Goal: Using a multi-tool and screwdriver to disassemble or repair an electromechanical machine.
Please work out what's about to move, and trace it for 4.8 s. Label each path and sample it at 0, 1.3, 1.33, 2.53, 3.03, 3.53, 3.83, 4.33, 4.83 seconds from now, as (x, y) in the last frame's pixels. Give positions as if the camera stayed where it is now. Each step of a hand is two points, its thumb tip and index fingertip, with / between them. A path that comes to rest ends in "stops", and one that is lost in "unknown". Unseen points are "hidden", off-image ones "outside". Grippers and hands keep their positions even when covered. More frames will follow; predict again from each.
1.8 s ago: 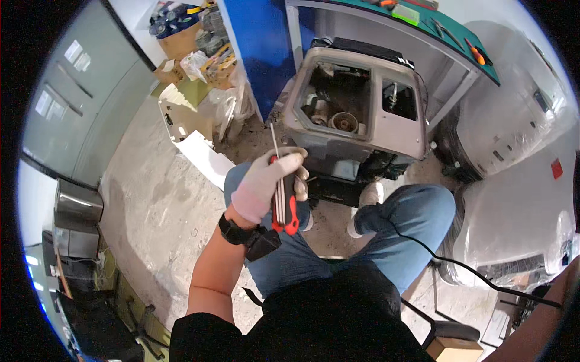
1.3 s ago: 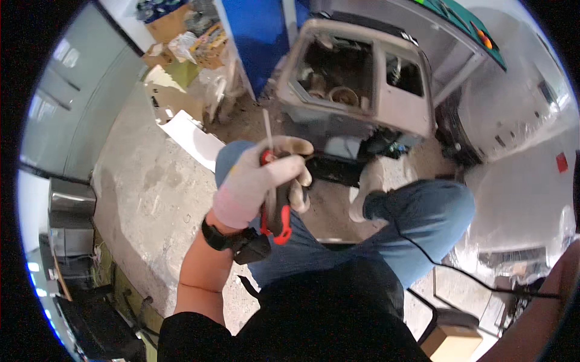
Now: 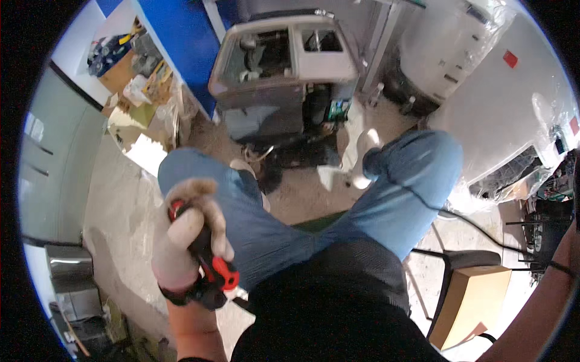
red and black folding hex key multi-tool: (201, 244) (339, 155) (336, 157) (329, 141) (329, 140) (334, 141) (333, 143) (336, 139) (340, 142)
left hand: (195, 208)/(209, 183) (347, 159)/(348, 164) (346, 163)/(347, 168) (341, 151)/(337, 153) (343, 150)/(337, 152) (347, 148)/(342, 149) (346, 149)/(340, 149) (347, 143)/(349, 148) (347, 149)/(346, 152)
right hand: (438, 109)/(400, 86) (342, 124)/(332, 127) (343, 125)/(334, 127) (332, 111)/(322, 115) (332, 111)/(322, 116) (331, 116)/(320, 118) (331, 120)/(323, 120) (336, 122)/(330, 142) (330, 123)/(330, 136)

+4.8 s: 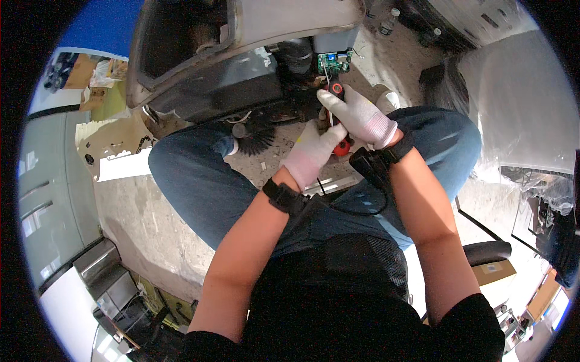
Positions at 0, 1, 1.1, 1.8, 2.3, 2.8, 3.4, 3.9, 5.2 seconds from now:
red and black folding hex key multi-tool: (337, 116) (328, 115) (329, 117) (330, 121) (329, 121) (331, 120) (327, 120) (327, 124) (331, 119)
left hand: (347, 132)/(348, 127) (318, 119)/(344, 123) (317, 119)/(344, 122) (316, 119)/(342, 126) (319, 119)/(344, 125) (333, 130)/(343, 127) (320, 126)/(337, 122) (340, 154)/(337, 125) (335, 122)/(341, 120)
right hand: (320, 90)/(324, 101) (334, 78)/(315, 98) (333, 81)/(313, 102) (332, 81)/(321, 94) (330, 85)/(314, 94) (328, 82)/(318, 91) (333, 81)/(322, 98) (317, 91)/(323, 102) (331, 81)/(313, 90)

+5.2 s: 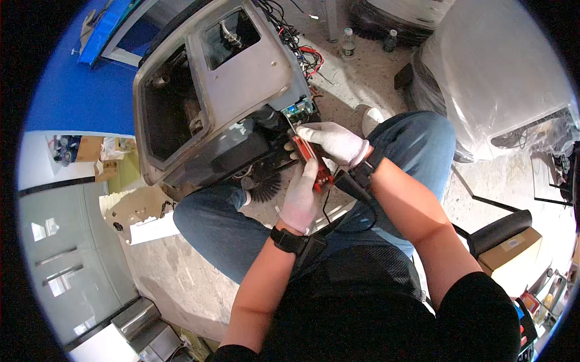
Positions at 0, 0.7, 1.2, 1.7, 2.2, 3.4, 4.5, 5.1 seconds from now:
left hand: (313, 161)/(320, 157) (312, 161)/(319, 155) (302, 156)/(317, 156) (318, 161)/(316, 156) (315, 161)/(320, 156) (296, 155)/(314, 156) stops
right hand: (300, 128)/(290, 139) (295, 129)/(290, 141) (303, 122)/(299, 137) (293, 137)/(295, 134) (295, 132)/(291, 133) (292, 140)/(295, 141) (302, 122)/(292, 142) (303, 125)/(292, 133)

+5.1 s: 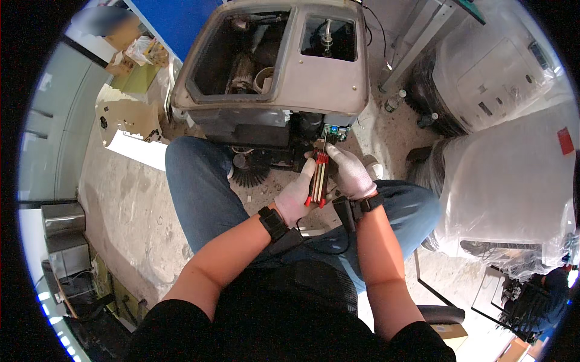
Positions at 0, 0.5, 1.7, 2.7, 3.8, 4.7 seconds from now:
red and black folding hex key multi-tool: (319, 177) (325, 176) (318, 178) (296, 189) (318, 184) (337, 180)
left hand: (310, 163)/(329, 178) (315, 160)/(328, 177) (321, 168)/(329, 180) (303, 179)/(310, 184) (325, 174)/(333, 180) (344, 168)/(349, 178)
right hand: (331, 144)/(316, 145) (325, 147)/(318, 145) (336, 137)/(320, 137) (328, 131)/(323, 131) (350, 148)/(343, 144) (348, 142)/(337, 140)

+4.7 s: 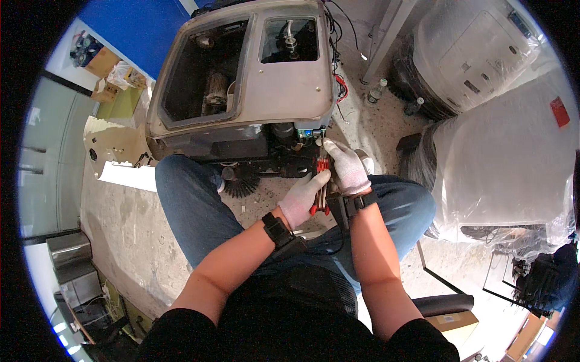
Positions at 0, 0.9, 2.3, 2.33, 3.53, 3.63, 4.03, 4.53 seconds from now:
left hand: (325, 171)/(333, 179) (322, 163)/(339, 175) (323, 169)/(336, 178) (324, 170)/(334, 179) (316, 166)/(336, 178) (314, 165)/(333, 175) (313, 169)/(331, 179) (308, 166)/(332, 179)
right hand: (327, 143)/(317, 142) (332, 147)/(322, 163) (323, 155)/(320, 164) (322, 156)/(322, 163) (323, 148)/(324, 171) (321, 148)/(321, 170) (322, 149)/(321, 158) (316, 159)/(321, 165)

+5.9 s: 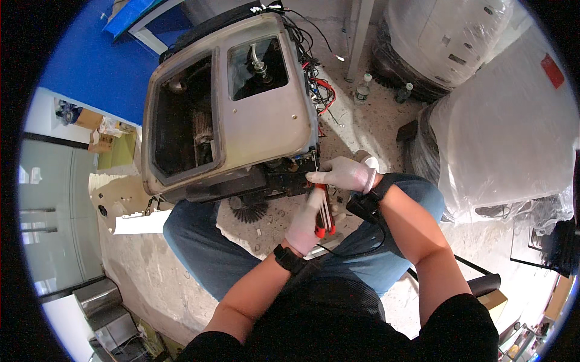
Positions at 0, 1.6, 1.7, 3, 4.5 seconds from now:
left hand: (310, 187)/(331, 195) (335, 203)/(339, 203) (332, 201)/(337, 201) (333, 192)/(336, 195) (336, 194)/(338, 201)

